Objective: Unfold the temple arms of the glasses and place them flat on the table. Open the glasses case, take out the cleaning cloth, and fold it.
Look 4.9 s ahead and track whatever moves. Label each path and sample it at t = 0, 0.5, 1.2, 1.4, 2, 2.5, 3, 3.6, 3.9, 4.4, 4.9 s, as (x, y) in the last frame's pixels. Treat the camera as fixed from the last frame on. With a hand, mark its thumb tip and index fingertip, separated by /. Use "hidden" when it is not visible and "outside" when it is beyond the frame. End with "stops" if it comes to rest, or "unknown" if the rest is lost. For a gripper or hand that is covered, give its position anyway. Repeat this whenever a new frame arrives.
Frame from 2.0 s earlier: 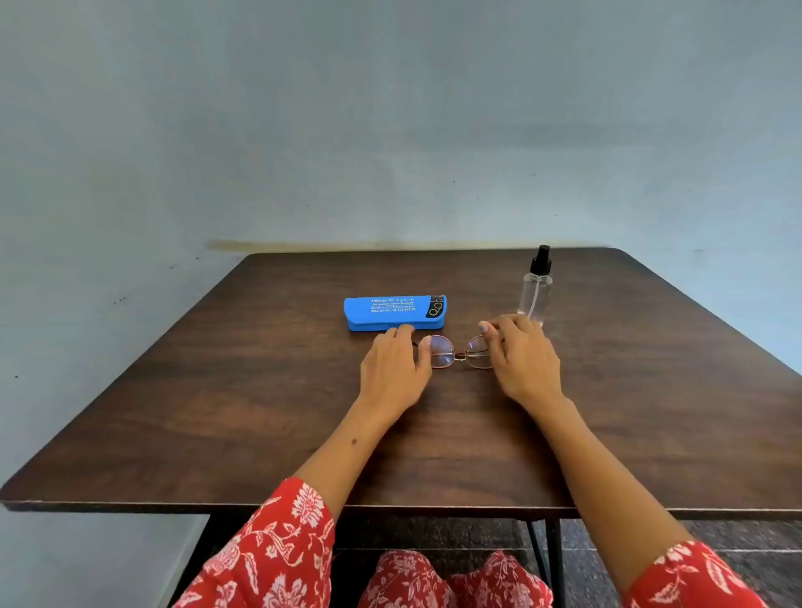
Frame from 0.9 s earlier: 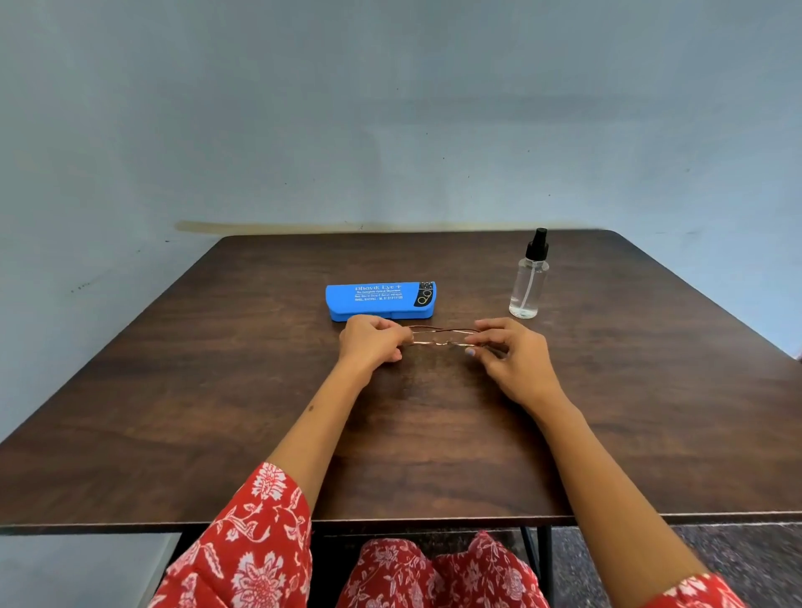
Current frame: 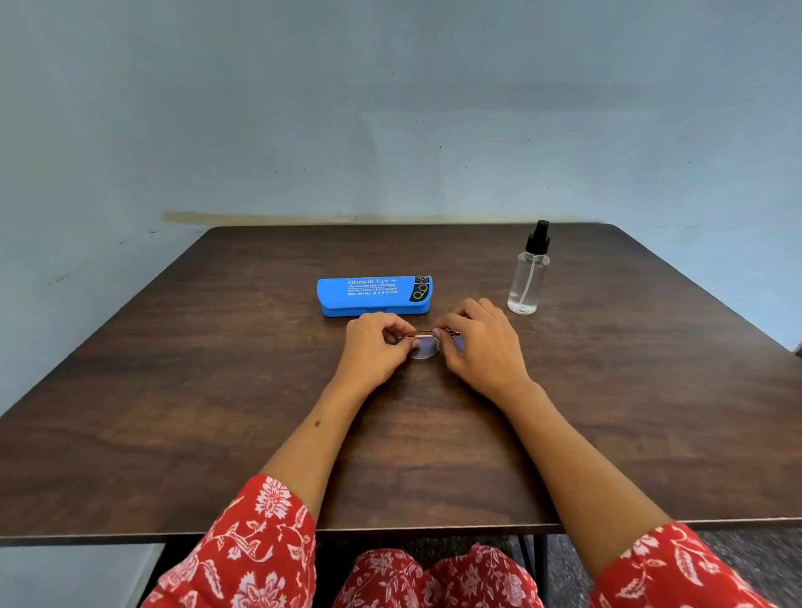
metal-framed glasses: (437, 341) (449, 342) (453, 344) (458, 344) (465, 345) (475, 342) stops
left hand: (420, 341)/(417, 330) (424, 343)/(422, 335) (427, 337)/(429, 331) (430, 336)/(432, 331) (427, 330)/(425, 329) (432, 329)/(428, 324) (435, 337)/(434, 329) (433, 336)/(433, 323) (437, 343)/(432, 324) (343, 308)/(312, 274) (356, 324)/(312, 273)
right hand: (440, 330)/(441, 327) (464, 308)/(462, 311) (518, 299)/(509, 296) (522, 299)/(513, 295) (532, 299)/(521, 294) (545, 302)/(537, 296) (548, 305)/(543, 299) (544, 308)/(543, 299) (543, 308)/(557, 291) (383, 308)/(379, 268) (353, 318)/(367, 256)

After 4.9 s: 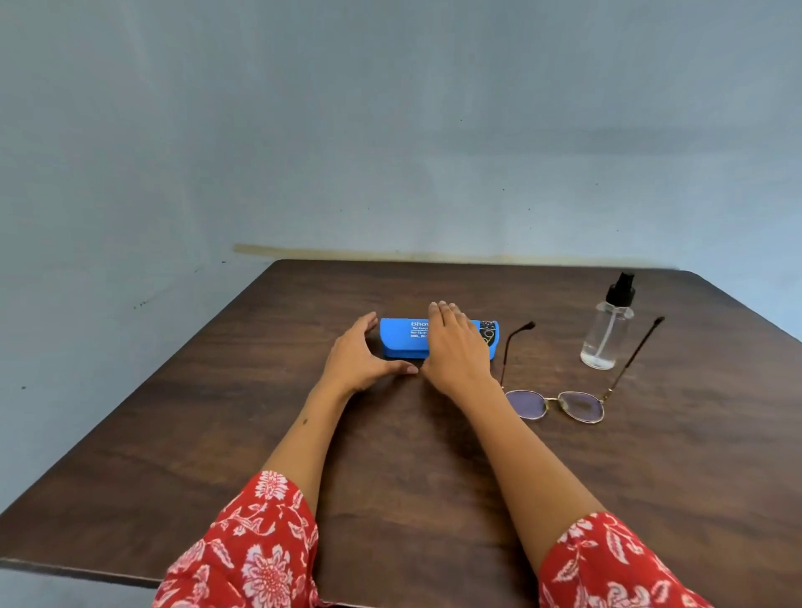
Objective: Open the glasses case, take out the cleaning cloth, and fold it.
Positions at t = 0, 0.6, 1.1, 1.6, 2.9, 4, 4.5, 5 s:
blue glasses case: (439, 338) (428, 342) (420, 344) (419, 345) (418, 336) stops
left hand: (418, 367)/(373, 311) (403, 363)/(377, 316) (393, 368)/(366, 316) (389, 369)/(364, 317) (391, 370)/(362, 316) stops
right hand: (414, 359)/(432, 297) (418, 352)/(418, 323) (407, 350)/(405, 331) (399, 355)/(402, 331) (424, 294)/(421, 281) (457, 337)/(457, 325) (442, 335)/(449, 332) (439, 329)/(438, 330)

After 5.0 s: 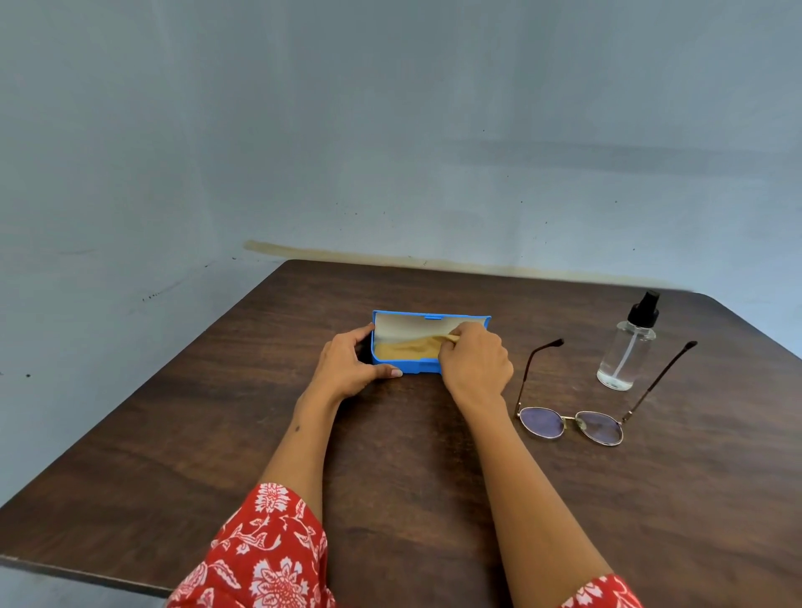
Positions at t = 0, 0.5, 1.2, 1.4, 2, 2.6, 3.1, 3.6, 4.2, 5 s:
yellow cleaning cloth: (419, 346) (420, 338) (491, 430) (508, 459) (518, 477) (519, 466) (528, 461) (531, 460) (524, 453) (542, 470)
left hand: (401, 374)/(371, 320) (385, 351)/(345, 292) (528, 412)/(533, 407) (535, 448)/(540, 450) (507, 480)/(527, 468) (528, 441)/(534, 428) (518, 442)/(524, 422) (527, 448)/(515, 411) (514, 447)/(512, 412) (538, 439)/(528, 431)
right hand: (454, 340)/(453, 341) (443, 315)/(442, 312) (516, 383)/(516, 396) (542, 410)/(539, 422) (561, 435)/(562, 443) (571, 408)/(590, 413) (528, 442)/(547, 415) (539, 438)/(544, 409) (533, 437)/(561, 400) (544, 460)/(544, 452)

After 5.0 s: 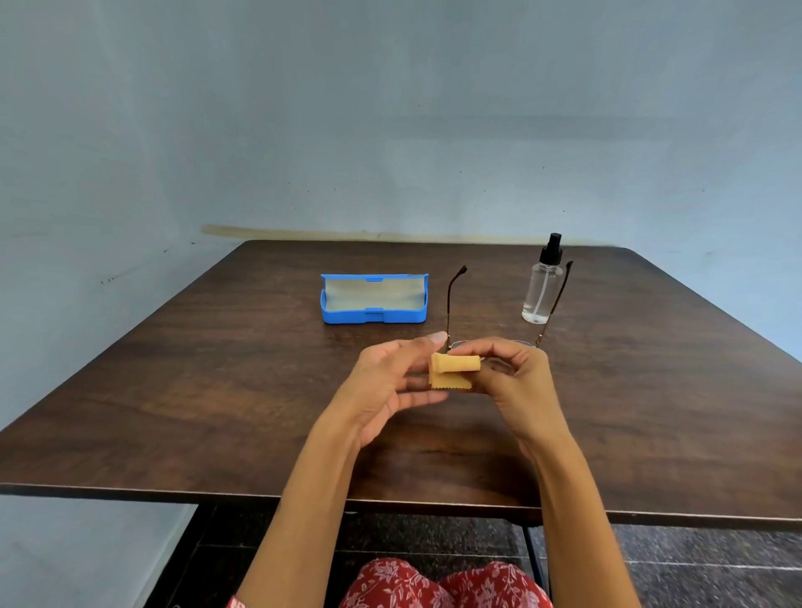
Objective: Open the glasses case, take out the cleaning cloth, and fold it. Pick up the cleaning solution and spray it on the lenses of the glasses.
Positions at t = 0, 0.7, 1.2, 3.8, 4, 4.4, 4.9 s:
yellow cleaning cloth: (452, 371) (447, 390) (441, 402) stops
clear spray bottle with black nozzle: (544, 283) (544, 283) (544, 283) hidden (542, 341) (543, 342) (554, 349)
left hand: (444, 343)/(445, 346) (438, 385)/(419, 376) (435, 388)/(436, 374) (619, 338)/(574, 318) (539, 340)/(532, 332) (451, 333)/(430, 316) (459, 333)/(459, 328)
right hand: (458, 366)/(449, 352) (452, 388)/(464, 368) (454, 392)/(448, 381) unknown

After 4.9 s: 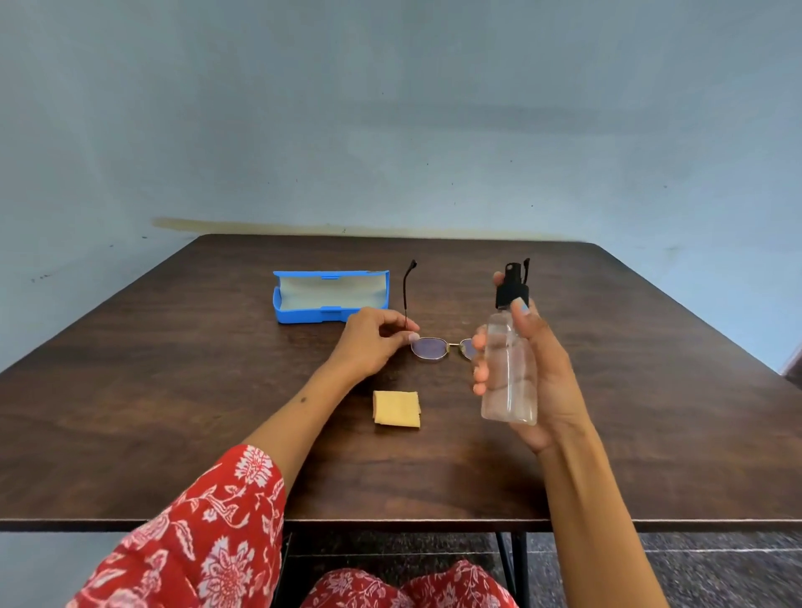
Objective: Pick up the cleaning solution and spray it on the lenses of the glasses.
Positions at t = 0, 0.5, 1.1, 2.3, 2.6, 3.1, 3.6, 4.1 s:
metal-framed glasses: (454, 345) (431, 314) (423, 297) (422, 288) (414, 283) (412, 283) (406, 283) (405, 286)
clear spray bottle with black nozzle: (510, 350) (462, 313) (447, 330) (446, 326) (477, 320) (477, 321) (512, 304) (505, 280)
left hand: (418, 333)/(419, 327) (390, 312)/(390, 302) (383, 292)/(381, 278) (380, 284)/(377, 271) (366, 282)/(365, 267) (366, 281)/(362, 266) (358, 283)/(358, 269) (360, 284)/(358, 271)
right hand: (510, 306)/(488, 284) (437, 314)/(445, 241) (439, 336)/(419, 268) (436, 328)/(421, 262) (467, 326)/(461, 258) (472, 326)/(463, 263) (489, 306)/(537, 250) (490, 278)/(520, 249)

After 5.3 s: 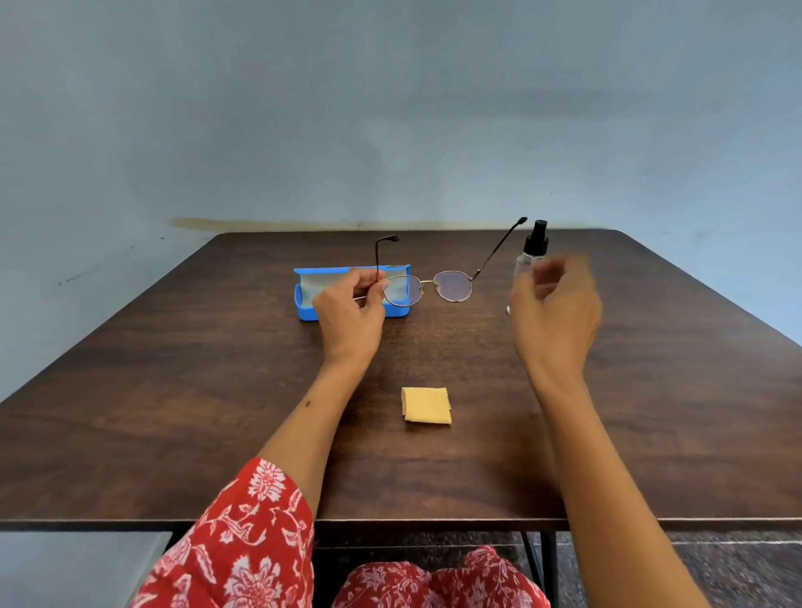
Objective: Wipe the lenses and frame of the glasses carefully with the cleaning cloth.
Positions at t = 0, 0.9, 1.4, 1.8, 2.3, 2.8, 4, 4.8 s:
metal-framed glasses: (427, 283) (426, 284) (444, 279) (440, 286) (425, 280) (427, 283) (433, 279) (428, 283)
yellow cleaning cloth: (426, 405) (426, 374) (446, 271) (445, 281) (438, 290) (430, 290) (406, 292) (432, 291)
left hand: (383, 281)/(379, 268) (379, 280)/(378, 272) (403, 276)/(407, 267) (399, 282)/(402, 273) (383, 275)/(384, 264) (383, 278)/(384, 269) (386, 281)/(391, 274) (384, 281)/(388, 275)
right hand: (527, 271)/(536, 266) (410, 371)/(414, 359) (438, 268)/(440, 255) (437, 277)/(452, 256) (437, 288)/(450, 269) (431, 299)/(431, 278) (417, 323)/(405, 300) (441, 293)/(433, 270)

